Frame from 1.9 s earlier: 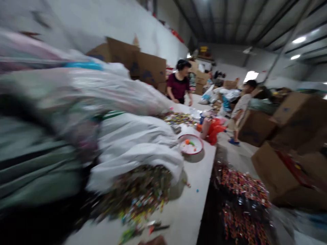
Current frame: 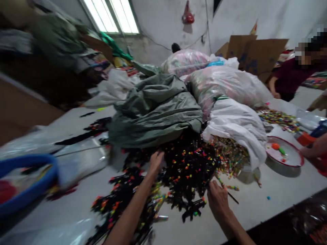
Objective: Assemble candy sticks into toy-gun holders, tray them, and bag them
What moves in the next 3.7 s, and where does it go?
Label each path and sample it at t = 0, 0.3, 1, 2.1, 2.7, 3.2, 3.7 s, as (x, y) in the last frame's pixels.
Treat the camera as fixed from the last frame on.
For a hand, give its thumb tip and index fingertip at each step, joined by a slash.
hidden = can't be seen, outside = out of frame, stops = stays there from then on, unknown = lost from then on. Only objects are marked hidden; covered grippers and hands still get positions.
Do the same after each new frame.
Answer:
heap of empty black toy-gun holders: (188, 170) (189, 168) (193, 161) (194, 176) stops
black toy-gun holder: hidden hidden hidden hidden hidden (203, 221) (196, 229)
clear candy stick: hidden hidden hidden (213, 187) (217, 199) (222, 212) (222, 230)

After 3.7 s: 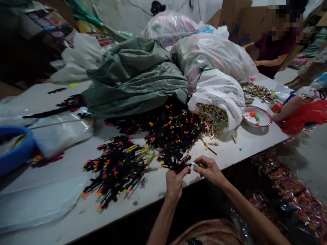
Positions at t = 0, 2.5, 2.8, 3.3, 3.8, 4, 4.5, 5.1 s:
black toy-gun holder: (178, 167) hidden (189, 171) (178, 172) (169, 175) (167, 173) (139, 175) (149, 186)
clear candy stick: (198, 165) hidden (209, 164) (194, 171) (186, 173) (182, 176) (149, 162) (160, 166)

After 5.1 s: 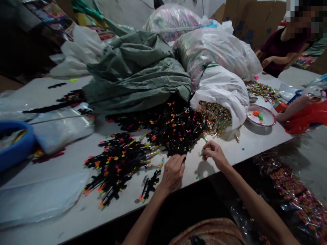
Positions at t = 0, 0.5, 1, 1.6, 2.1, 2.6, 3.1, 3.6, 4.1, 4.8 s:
black toy-gun holder: (180, 160) (186, 172) (133, 179) (135, 186) stops
black toy-gun holder: hidden hidden hidden (188, 141) (188, 166) (188, 173) (188, 176) (181, 184) (160, 173) (160, 173)
black toy-gun holder: hidden hidden hidden hidden hidden hidden hidden hidden (196, 147) (188, 163)
clear candy stick: (202, 154) (192, 169) hidden hidden hidden hidden hidden hidden hidden hidden
clear candy stick: hidden hidden hidden (206, 135) (195, 158) (197, 166) (196, 171) (192, 181) (161, 156) (161, 156)
clear candy stick: hidden hidden hidden hidden hidden hidden hidden hidden (216, 133) (199, 157)
left hand: (182, 162)/(186, 156) (189, 172)/(189, 176) (155, 169)/(155, 159) (189, 145)/(193, 143) (195, 164)/(196, 169) (193, 172)/(199, 170) (193, 175)/(196, 180) (186, 183)/(187, 185) (199, 151)/(197, 148) (193, 164)/(194, 159)
right hand: (203, 150)/(204, 149) (195, 170)/(192, 167) (204, 158)/(202, 151) (207, 140)/(205, 137) (200, 155)/(200, 153) (202, 164)/(198, 163) (199, 165)/(198, 169) (196, 175)/(194, 177) (217, 134)/(215, 133) (200, 155)/(200, 153)

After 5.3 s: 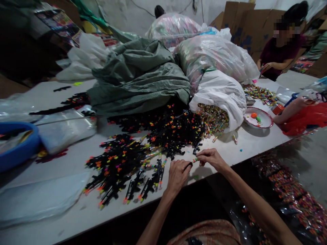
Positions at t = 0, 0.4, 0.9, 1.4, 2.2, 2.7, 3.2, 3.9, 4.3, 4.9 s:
black toy-gun holder: (148, 186) (148, 186) (148, 186) (132, 175) hidden hidden hidden hidden hidden hidden
black toy-gun holder: (134, 186) (134, 186) (134, 186) (120, 180) hidden hidden hidden hidden hidden hidden
black toy-gun holder: (159, 174) (159, 174) (159, 174) (143, 166) hidden hidden hidden hidden hidden hidden
black toy-gun holder: (186, 167) (186, 169) (181, 182) (140, 169) hidden hidden hidden hidden hidden hidden
black toy-gun holder: hidden hidden hidden hidden (182, 146) (185, 159) (186, 167) (181, 178) (163, 178) (135, 178)
clear candy stick: (196, 160) (195, 163) (190, 177) (155, 156) hidden hidden hidden hidden hidden hidden
clear candy stick: hidden hidden hidden hidden (213, 135) (195, 153) (193, 162) (189, 176) (175, 174) (154, 172)
left hand: (190, 165)/(192, 165) (190, 167)/(192, 167) (186, 178)/(186, 183) (149, 175)/(155, 161) (181, 147)/(185, 148) (189, 159)/(191, 158) (190, 167)/(190, 167) (183, 177)/(184, 178) (162, 148)/(168, 145) (185, 158)/(187, 158)
right hand: (197, 158)/(196, 158) (197, 159)/(197, 163) (192, 174)/(194, 179) (205, 150)/(204, 153) (215, 140)/(212, 139) (197, 155)/(195, 156) (194, 163)/(190, 162) (190, 173)/(189, 176) (209, 142)/(207, 139) (208, 139)/(207, 137)

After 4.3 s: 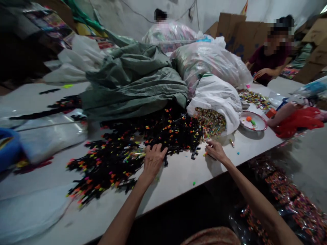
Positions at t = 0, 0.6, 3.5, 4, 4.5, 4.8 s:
black toy-gun holder: (166, 184) (144, 182) stops
black toy-gun holder: hidden (179, 164) hidden hidden hidden (202, 181)
clear candy stick: (175, 181) (154, 179) stops
clear candy stick: hidden (207, 137) hidden hidden (220, 169) (212, 176)
left hand: (160, 154)/(166, 150) (184, 163)/(186, 163) unknown

